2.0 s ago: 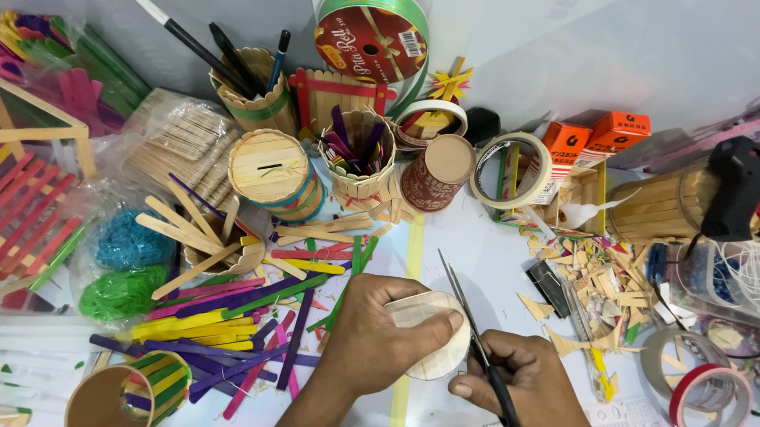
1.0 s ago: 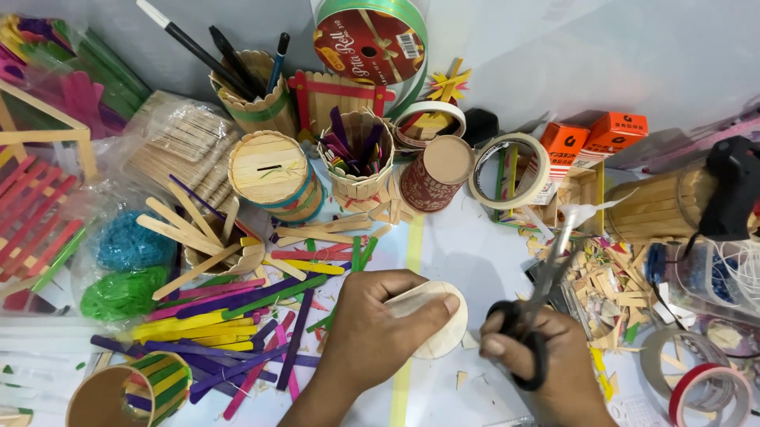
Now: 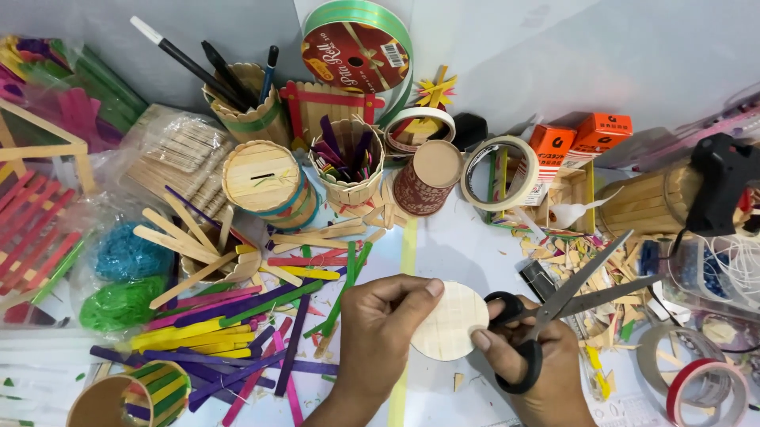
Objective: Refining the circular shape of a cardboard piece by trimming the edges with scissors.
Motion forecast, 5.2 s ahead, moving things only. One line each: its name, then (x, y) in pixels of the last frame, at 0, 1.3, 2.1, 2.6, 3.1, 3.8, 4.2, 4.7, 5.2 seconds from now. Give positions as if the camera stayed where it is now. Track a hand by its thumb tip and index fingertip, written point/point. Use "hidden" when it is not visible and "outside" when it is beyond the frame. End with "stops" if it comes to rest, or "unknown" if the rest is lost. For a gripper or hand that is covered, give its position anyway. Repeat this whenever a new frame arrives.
round wooden-look cardboard disc: (448, 320) (474, 314) (483, 319) (485, 300) (440, 266) (487, 288) (483, 312) (449, 326) (441, 325)
black-handled scissors: (549, 312) (579, 298) (576, 281) (570, 295) (553, 279) (559, 281) (565, 307) (546, 304) (539, 314)
left hand: (437, 286)/(445, 295) (453, 300)/(468, 292) (468, 322)/(500, 338) (442, 287)/(456, 248) (431, 272)/(421, 240) (461, 296)/(477, 278) (449, 329)/(467, 272) (469, 302)/(471, 305) (468, 305)/(466, 317)
right hand: (476, 330)/(483, 321) (509, 305)/(515, 289) (518, 307)/(512, 282) (511, 309)/(524, 302) (498, 293)/(507, 279) (542, 300)/(496, 296) (497, 318)/(500, 306) (485, 319)/(490, 306) (476, 327)/(484, 311)

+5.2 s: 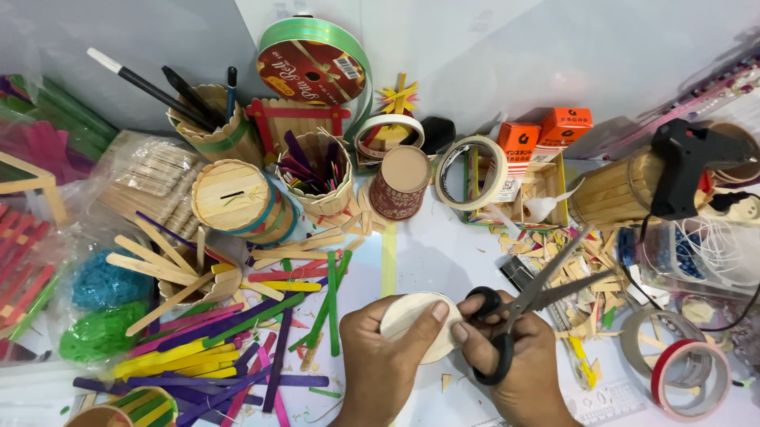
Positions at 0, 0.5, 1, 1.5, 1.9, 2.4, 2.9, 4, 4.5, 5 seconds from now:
round wooden-look cardboard disc: (422, 327) (398, 326) (398, 328) (395, 330) (394, 331) (373, 287) (379, 285) (427, 279) (442, 266) (425, 287)
black-handled scissors: (517, 308) (454, 334) (448, 335) (446, 338) (447, 338) (480, 292) (478, 301) (455, 337) stops
left hand: (444, 305)/(444, 318) (428, 308)/(410, 326) (428, 310)/(414, 325) (427, 311)/(416, 320) (427, 311)/(415, 320) (364, 260)/(382, 274) (367, 260)/(349, 312) (406, 290)/(402, 288) (360, 259)/(380, 258) (411, 287)/(416, 305)
right hand: (457, 326)/(465, 310) (442, 380)/(447, 373) (437, 387)/(459, 385) (436, 386)/(487, 384) (437, 383)/(482, 385) (476, 332)/(503, 320) (503, 327)/(521, 308) (456, 262)/(452, 274) (463, 274)/(466, 264) (442, 282)/(438, 266)

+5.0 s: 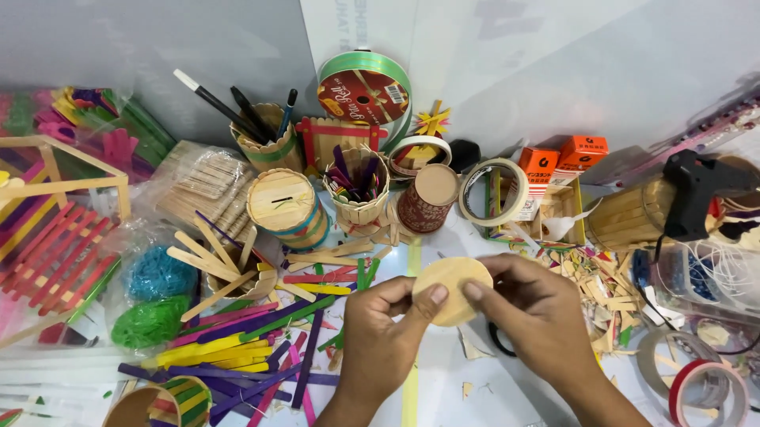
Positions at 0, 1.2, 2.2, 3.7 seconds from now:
round wooden-look cardboard disc: (452, 291) (429, 309) (432, 310) (436, 278)
left hand: (442, 289)/(444, 307) (428, 326)/(420, 290) (417, 304)/(417, 283) (428, 298)/(425, 276)
right hand: (468, 288)/(464, 273) (445, 322)/(440, 303) (447, 329)/(445, 280) (465, 277)/(461, 277)

